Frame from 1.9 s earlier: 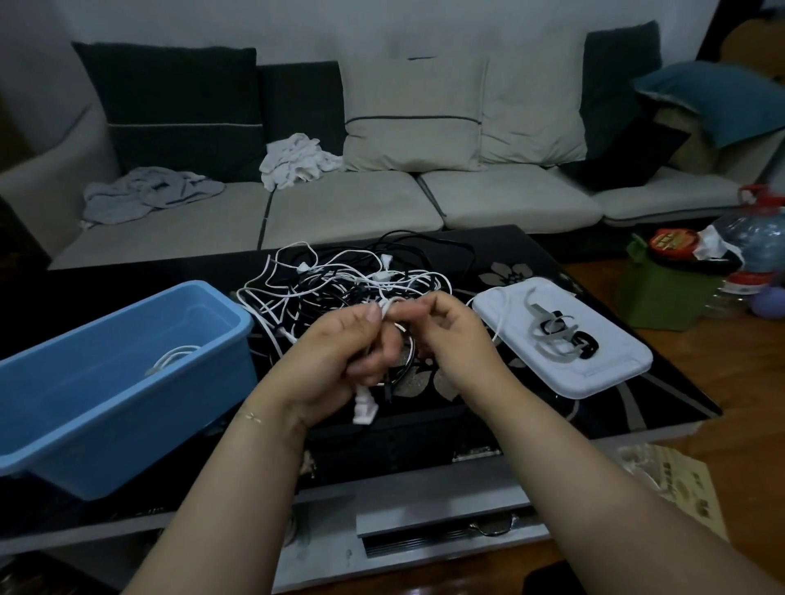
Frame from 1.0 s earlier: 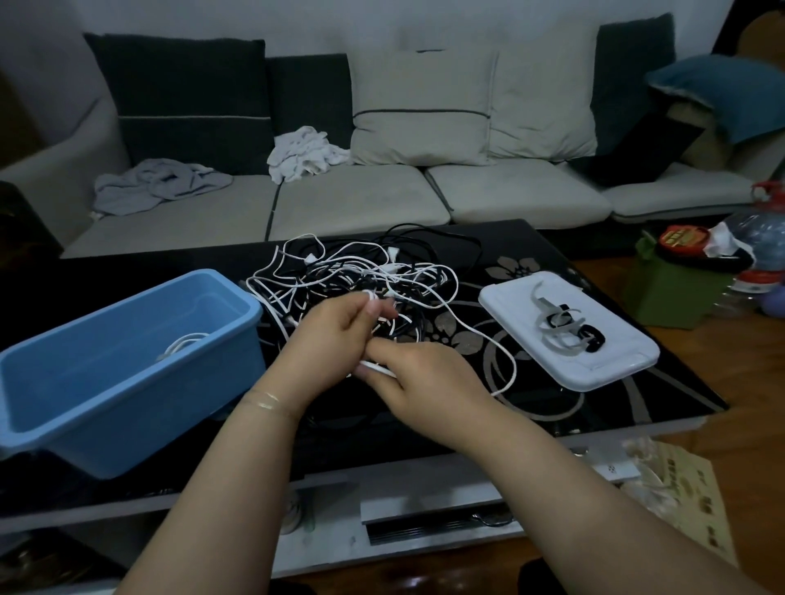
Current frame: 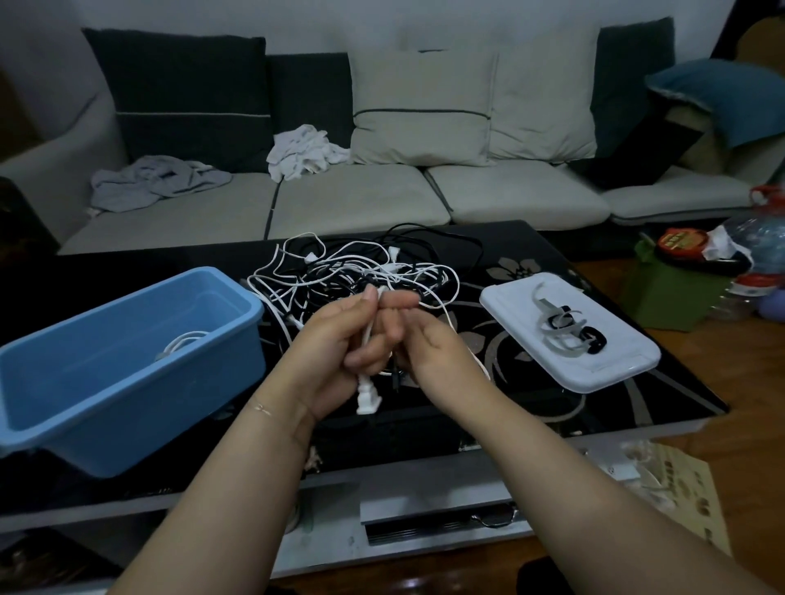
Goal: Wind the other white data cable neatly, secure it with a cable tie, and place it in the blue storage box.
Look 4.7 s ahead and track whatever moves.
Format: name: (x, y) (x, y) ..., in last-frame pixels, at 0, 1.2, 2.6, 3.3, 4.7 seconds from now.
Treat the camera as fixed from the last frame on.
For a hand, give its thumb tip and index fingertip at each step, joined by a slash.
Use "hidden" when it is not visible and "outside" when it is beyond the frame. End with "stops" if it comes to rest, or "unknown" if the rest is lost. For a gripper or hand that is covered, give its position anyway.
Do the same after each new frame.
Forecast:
white data cable with plug: (369, 331) (399, 330) (405, 335) (371, 326) (409, 354)
left hand: (381, 288)/(416, 303) (396, 302)/(394, 348) (406, 296)/(443, 328) (372, 278)/(403, 270) (427, 307)/(441, 343)
right hand: (393, 311)/(378, 333) (390, 342)/(408, 340) (423, 293)/(409, 331) (389, 352)/(382, 342) (429, 290)/(432, 339)

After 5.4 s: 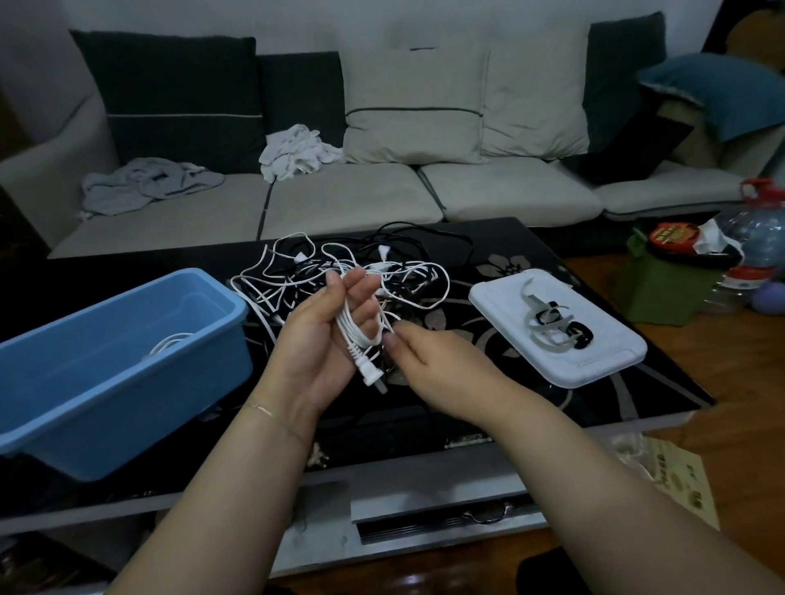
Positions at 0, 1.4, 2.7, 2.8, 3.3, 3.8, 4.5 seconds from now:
white data cable with plug: (352, 329) (388, 325) (355, 326) (360, 327) (378, 308) (404, 339) (396, 336)
left hand: (339, 269)/(371, 273) (410, 325)/(396, 367) (356, 282)/(382, 276) (360, 284)/(384, 299) (386, 301)/(399, 323) (437, 348)/(435, 363) (392, 285)/(442, 295)
right hand: (381, 333)/(392, 353) (399, 322)/(408, 318) (373, 347)/(377, 344) (372, 353)/(381, 352) (381, 354)/(382, 358) (415, 313)/(409, 303) (418, 291)/(396, 322)

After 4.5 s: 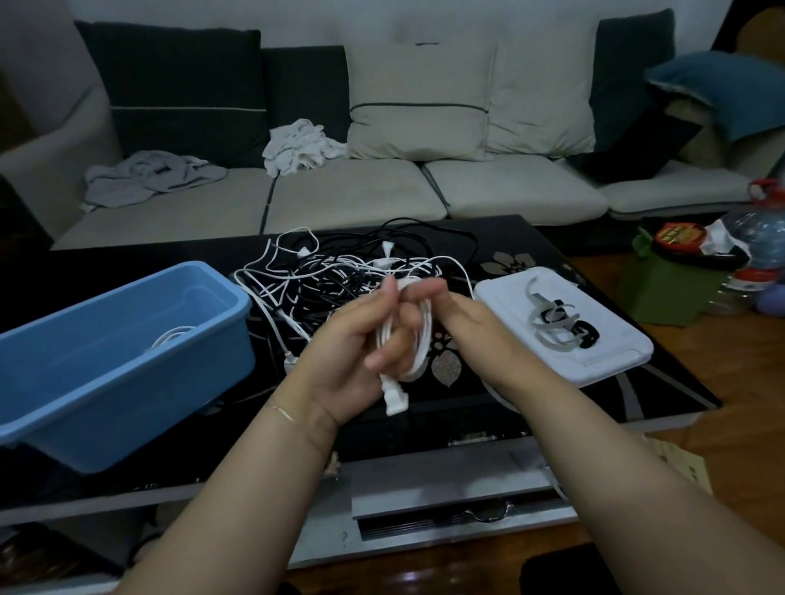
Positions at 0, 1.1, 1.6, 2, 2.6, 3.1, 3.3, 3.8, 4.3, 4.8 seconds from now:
white data cable with plug: (402, 331) (383, 303) (403, 322) (408, 325) (388, 337) (355, 319) (369, 318) (391, 307) (406, 329) (402, 340)
left hand: (399, 279)/(450, 291) (394, 305)/(402, 311) (436, 320)/(431, 342) (431, 331)/(436, 353) (407, 296)/(446, 300) (340, 257)/(362, 276) (369, 273)/(391, 274) (408, 292)/(410, 342) (425, 317)/(441, 351) (413, 294)/(422, 322)
right hand: (425, 286)/(401, 318) (379, 355)/(389, 356) (420, 301)/(432, 319) (430, 293)/(436, 314) (413, 304)/(391, 299) (387, 360)/(382, 344) (389, 354)/(390, 347) (398, 335)/(420, 341) (422, 315)/(436, 327) (434, 292)/(440, 322)

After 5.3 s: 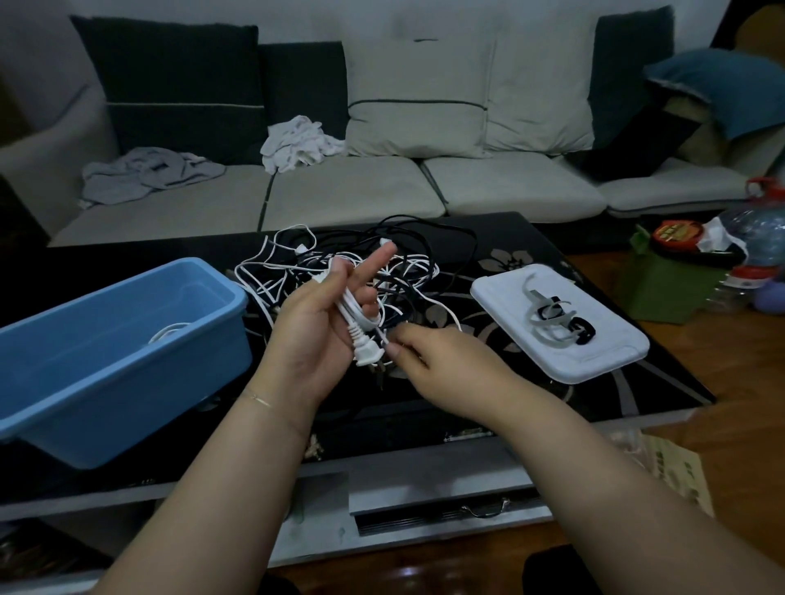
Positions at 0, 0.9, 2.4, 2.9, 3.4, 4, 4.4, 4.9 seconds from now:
white data cable with plug: (353, 315) (382, 288) (343, 300) (346, 304) (383, 305) (416, 324) (401, 333) (301, 284)
left hand: (347, 255)/(357, 270) (405, 292)/(410, 306) (320, 256)/(364, 259) (328, 255)/(362, 269) (411, 293)/(395, 347) (425, 302)/(441, 347) (405, 285)/(448, 319) (269, 241)/(313, 233)
right hand: (384, 342)/(384, 345) (387, 363)/(383, 353) (405, 321)/(417, 337) (361, 354)/(369, 351) (399, 332)/(438, 342) (424, 294)/(439, 330) (418, 298)/(409, 324) (394, 347)/(398, 370)

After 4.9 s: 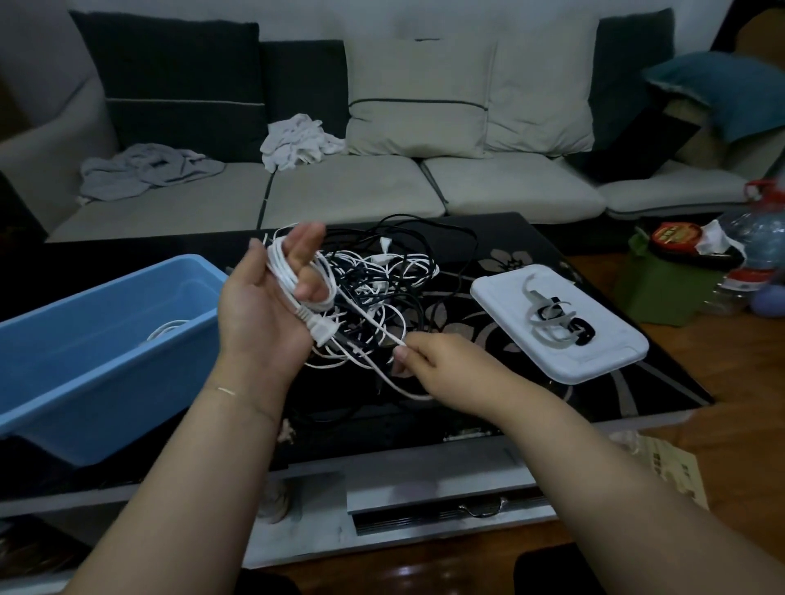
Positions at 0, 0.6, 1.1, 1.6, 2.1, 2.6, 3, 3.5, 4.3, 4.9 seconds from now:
white data cable with plug: (302, 282) (316, 294) (365, 283) (413, 327) (412, 334) (389, 315) (363, 307) (344, 267) (391, 328) (396, 317)
left hand: (271, 239)/(315, 231) (296, 244)/(328, 240) (386, 283)/(397, 292) (459, 360)/(431, 353) (425, 304)/(457, 344) (400, 281)/(425, 268) (350, 254)/(379, 247) (370, 267)/(371, 258) (436, 348)/(407, 355) (433, 308)/(407, 352)
right hand: (394, 346)/(398, 369) (364, 359)/(378, 365) (377, 344)/(383, 349) (404, 330)/(454, 341) (436, 283)/(453, 318) (406, 306)/(398, 329) (394, 341)/(370, 329) (369, 339)/(382, 349) (405, 346)/(406, 347) (422, 306)/(441, 313)

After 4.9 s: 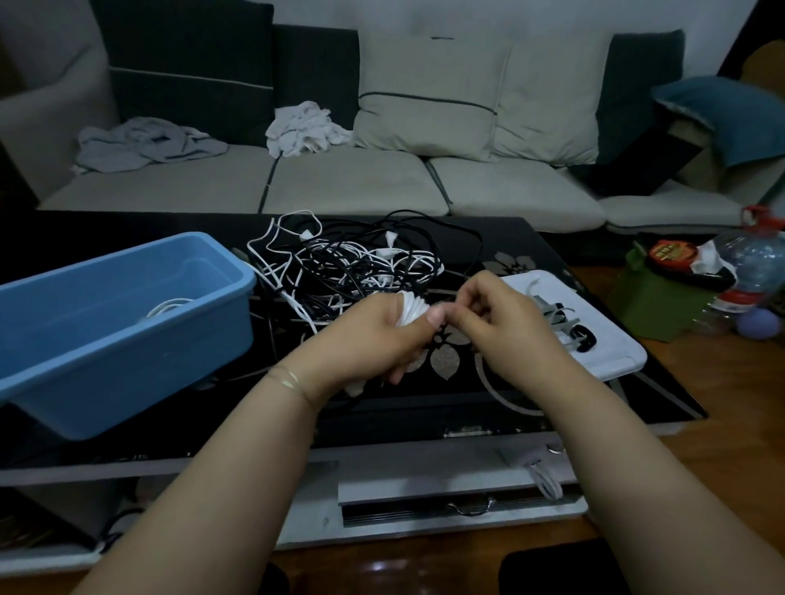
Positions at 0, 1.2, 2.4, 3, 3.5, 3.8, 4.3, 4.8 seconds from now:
white data cable with plug: (412, 309) (408, 328) (423, 339) (458, 321) (462, 337) (470, 332) (480, 331) (452, 324)
grey cable tie: (562, 330) (562, 330) (562, 330) (562, 330) (562, 330) (562, 330) (562, 330) (551, 311)
left hand: (451, 303)/(422, 345) (396, 265)/(431, 311) (401, 285)/(430, 318) (440, 280)/(471, 296) (450, 298)/(455, 304) (459, 303)/(461, 303) (469, 301)/(478, 321) (444, 298)/(444, 294)
right hand: (438, 300)/(456, 309) (400, 332)/(415, 302) (402, 324)/(435, 323) (457, 278)/(472, 312) (461, 280)/(459, 297) (494, 265)/(489, 308) (526, 284)/(501, 312) (557, 308)/(555, 308)

